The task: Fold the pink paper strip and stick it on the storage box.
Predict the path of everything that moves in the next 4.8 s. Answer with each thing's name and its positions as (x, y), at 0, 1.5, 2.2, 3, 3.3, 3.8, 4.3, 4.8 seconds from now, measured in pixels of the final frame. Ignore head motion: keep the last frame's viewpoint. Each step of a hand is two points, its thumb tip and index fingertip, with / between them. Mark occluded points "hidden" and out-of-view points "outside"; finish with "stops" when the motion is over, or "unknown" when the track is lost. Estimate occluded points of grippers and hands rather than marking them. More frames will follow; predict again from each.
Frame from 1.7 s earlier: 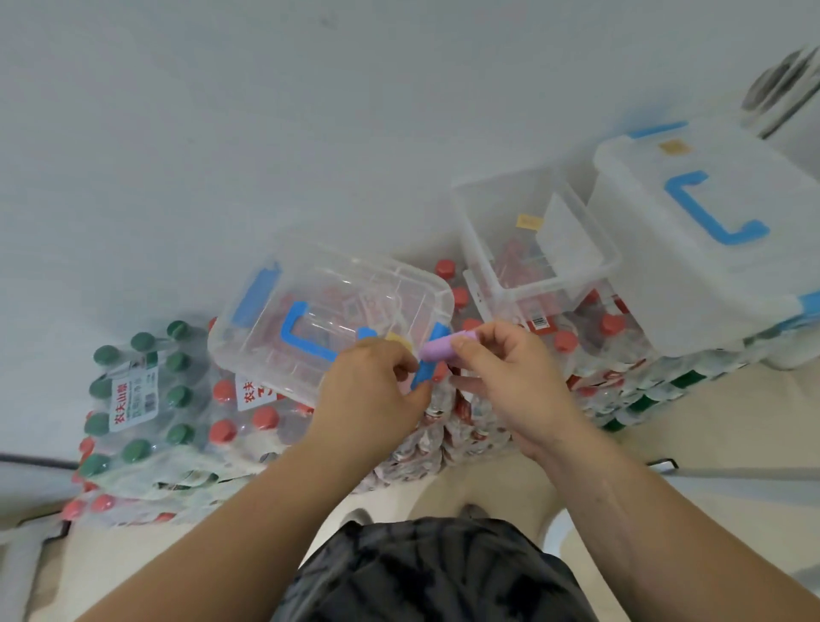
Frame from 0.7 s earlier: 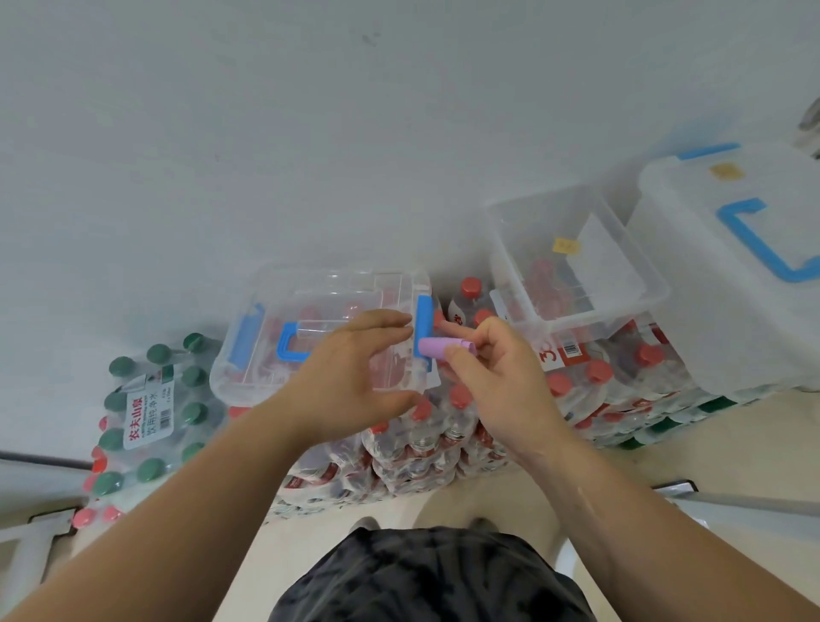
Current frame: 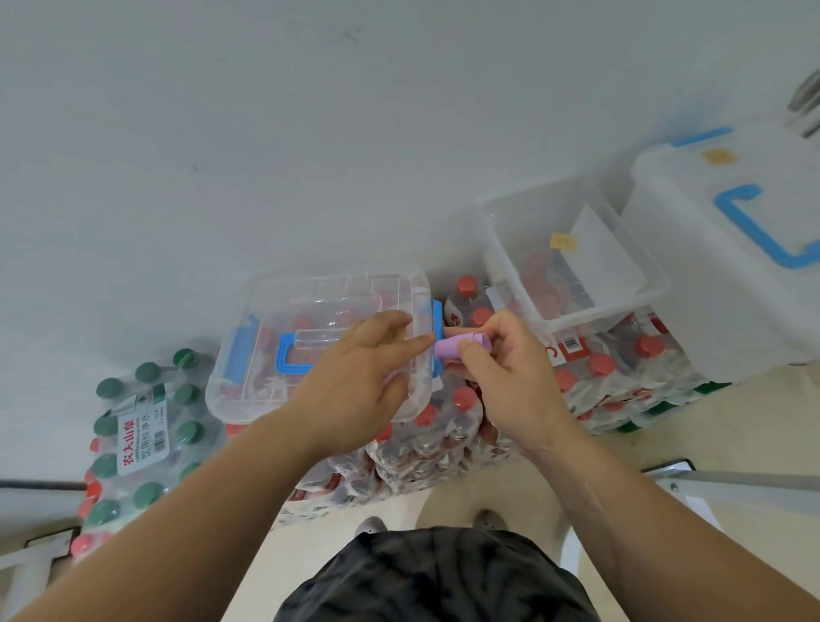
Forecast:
pink paper strip: (460, 345) (255, 348) (250, 345) (438, 359) (435, 346) (436, 344) (414, 353) (400, 359)
clear storage box with blue latches: (327, 355) (295, 358) (286, 361) (327, 356) (330, 352) (322, 358) (303, 368) (300, 364)
clear lid with blue handle: (324, 344) (298, 349) (288, 351) (329, 345) (328, 331) (319, 331) (298, 346) (290, 345)
left hand: (399, 368)/(431, 327) (227, 369)/(234, 361) (230, 443)/(241, 353) (389, 413)/(397, 380) (377, 374)/(381, 345) (374, 370)/(373, 346) (380, 375)/(359, 360) (370, 374)/(351, 359)
right hand: (450, 332)/(467, 344) (256, 353)/(268, 351) (251, 349)/(264, 348) (444, 351)/(439, 360) (442, 352)/(447, 360) (446, 346)/(441, 358) (427, 358)/(419, 365) (399, 367)/(408, 378)

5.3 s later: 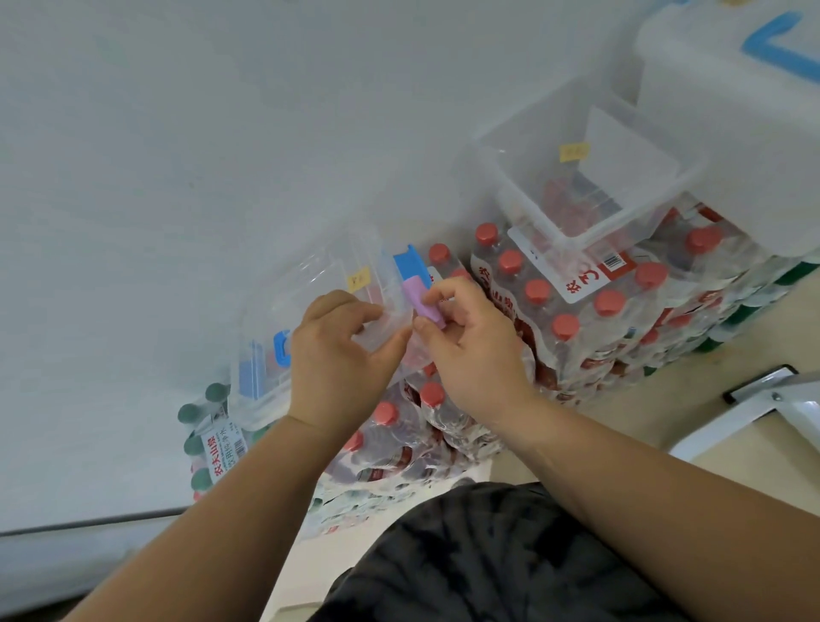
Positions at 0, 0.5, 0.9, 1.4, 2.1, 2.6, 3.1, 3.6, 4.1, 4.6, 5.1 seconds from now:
pink paper strip: (423, 300) (430, 306) (412, 303) (409, 315) (384, 338) (366, 310) (365, 304) (371, 308) (371, 315) (372, 311) (355, 308)
clear storage box with blue latches: (333, 340) (342, 335) (324, 334) (316, 347) (285, 376) (311, 366) (299, 372) (299, 375) (307, 381) (305, 369) (296, 375)
clear lid with blue handle: (318, 326) (326, 319) (311, 320) (308, 333) (281, 363) (285, 355) (284, 367) (287, 368) (290, 372) (275, 352) (274, 369)
left hand: (406, 327)/(382, 320) (405, 331)/(387, 321) (388, 326)/(371, 318) (396, 328)/(367, 307) (377, 360)/(370, 335) (294, 358)/(283, 337) (345, 343)/(302, 366) (362, 352)/(314, 374) (377, 370)/(308, 382) (347, 364)/(274, 361) (347, 365)/(276, 379)
right hand: (420, 320)/(428, 312) (409, 331)/(430, 315) (389, 325)/(410, 309) (393, 342)/(414, 324) (367, 363)/(382, 342) (356, 337)/(370, 319) (362, 322)/(366, 307) (368, 328)/(374, 313) (369, 337)/(376, 318) (366, 332)/(374, 313) (351, 330)/(357, 314)

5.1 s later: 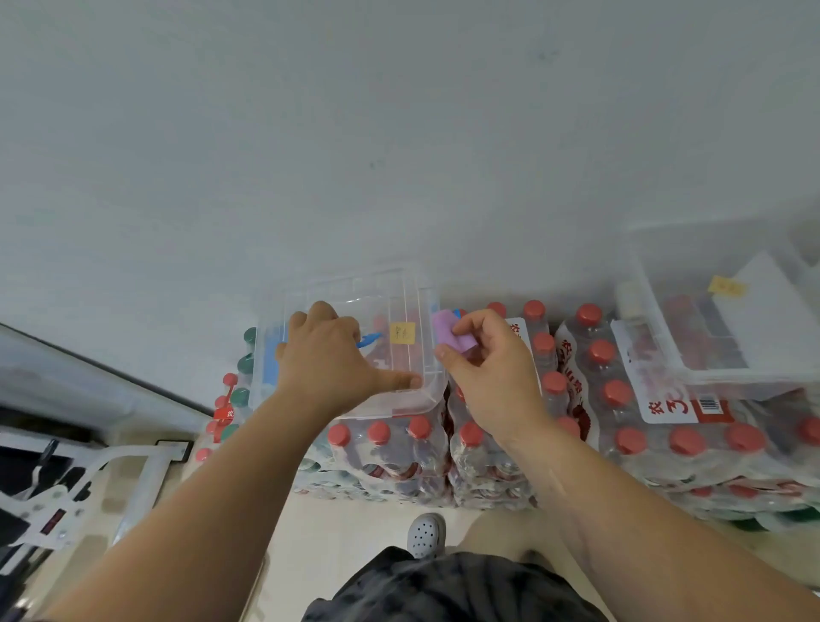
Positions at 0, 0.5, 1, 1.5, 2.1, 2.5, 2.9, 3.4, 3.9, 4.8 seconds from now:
pink paper strip: (452, 331) (371, 329) (192, 369) (211, 369) (284, 330) (327, 335) (320, 349) (316, 354) (315, 369) (309, 362)
clear storage box with blue latches: (359, 353) (382, 353) (395, 350) (395, 350) (395, 350) (395, 350) (392, 338) (393, 344) (390, 341) (396, 348)
clear lid with blue handle: (348, 341) (276, 329) (162, 376) (253, 381) (255, 393) (247, 395) stops
left hand: (422, 376)/(355, 355) (345, 364)/(272, 347) (178, 396)/(131, 386) (254, 408)/(234, 377) (264, 365)/(250, 345) (299, 368)/(286, 326) (292, 342)/(278, 314) (276, 365)/(276, 328) (280, 356)/(276, 321) (287, 353)/(286, 321)
right hand: (439, 347)/(453, 338) (365, 344)/(382, 333) (232, 381)/(232, 376) (256, 379)/(257, 372) (316, 348)/(318, 337) (350, 345)/(347, 341) (357, 357)/(348, 356) (343, 359)/(335, 353) (349, 373)/(350, 383) (332, 370)/(335, 366)

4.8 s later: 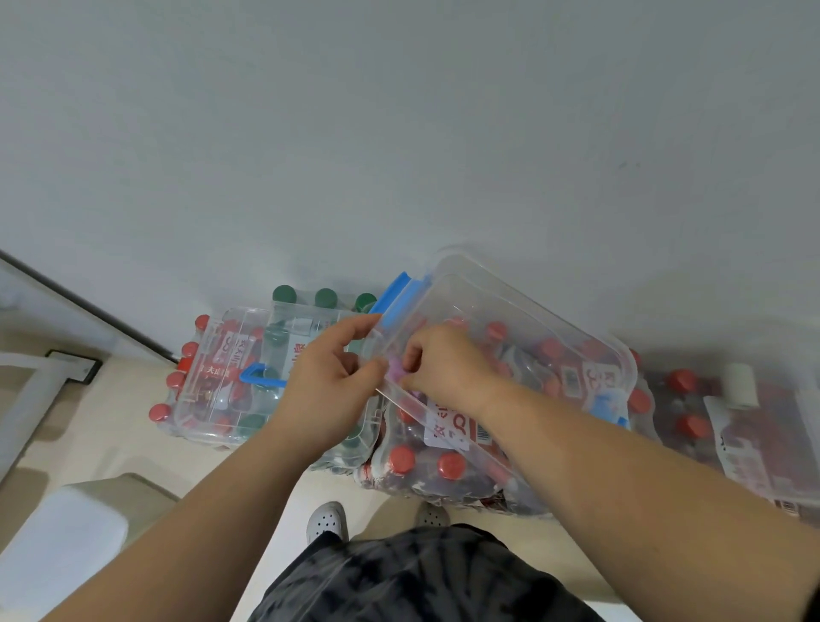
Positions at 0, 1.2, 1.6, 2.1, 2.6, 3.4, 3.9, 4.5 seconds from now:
clear lid with blue handle: (273, 377) (287, 381) (305, 370) (289, 370) (250, 295) (511, 358) (489, 358) (498, 362)
left hand: (381, 358)/(384, 314) (234, 351)/(218, 321) (226, 393)/(209, 346) (182, 383)/(187, 339) (96, 320)/(65, 253) (427, 324)/(426, 261) (415, 330)/(409, 279) (420, 326)/(381, 286)
right hand: (402, 376)/(409, 374) (246, 347)/(260, 334) (284, 393)/(307, 358) (263, 402)/(300, 361) (196, 372)/(260, 293) (548, 426)/(591, 386) (557, 434)/(582, 392) (607, 414)/(638, 390)

